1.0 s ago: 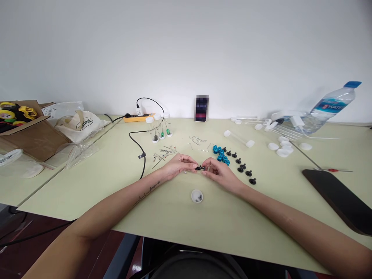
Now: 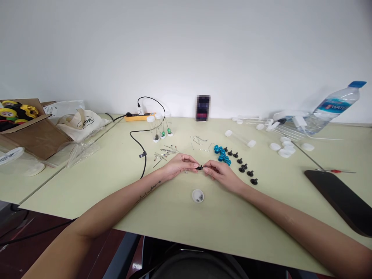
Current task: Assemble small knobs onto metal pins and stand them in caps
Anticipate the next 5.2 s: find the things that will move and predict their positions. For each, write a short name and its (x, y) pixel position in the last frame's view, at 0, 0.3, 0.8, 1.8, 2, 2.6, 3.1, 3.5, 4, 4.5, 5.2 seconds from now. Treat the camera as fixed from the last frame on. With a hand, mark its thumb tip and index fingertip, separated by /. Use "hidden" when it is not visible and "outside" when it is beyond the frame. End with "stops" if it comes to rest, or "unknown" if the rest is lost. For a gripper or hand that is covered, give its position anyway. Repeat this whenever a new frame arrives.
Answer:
right hand: (206, 168)/(205, 173) (208, 165)/(204, 167) (208, 164)/(204, 169) (209, 163)/(206, 172) (209, 163)/(206, 172) (208, 164)/(207, 174) (208, 165)/(204, 168) (207, 167)/(205, 164) (205, 168)/(204, 169) (208, 164)/(206, 172) (205, 170)/(204, 169)

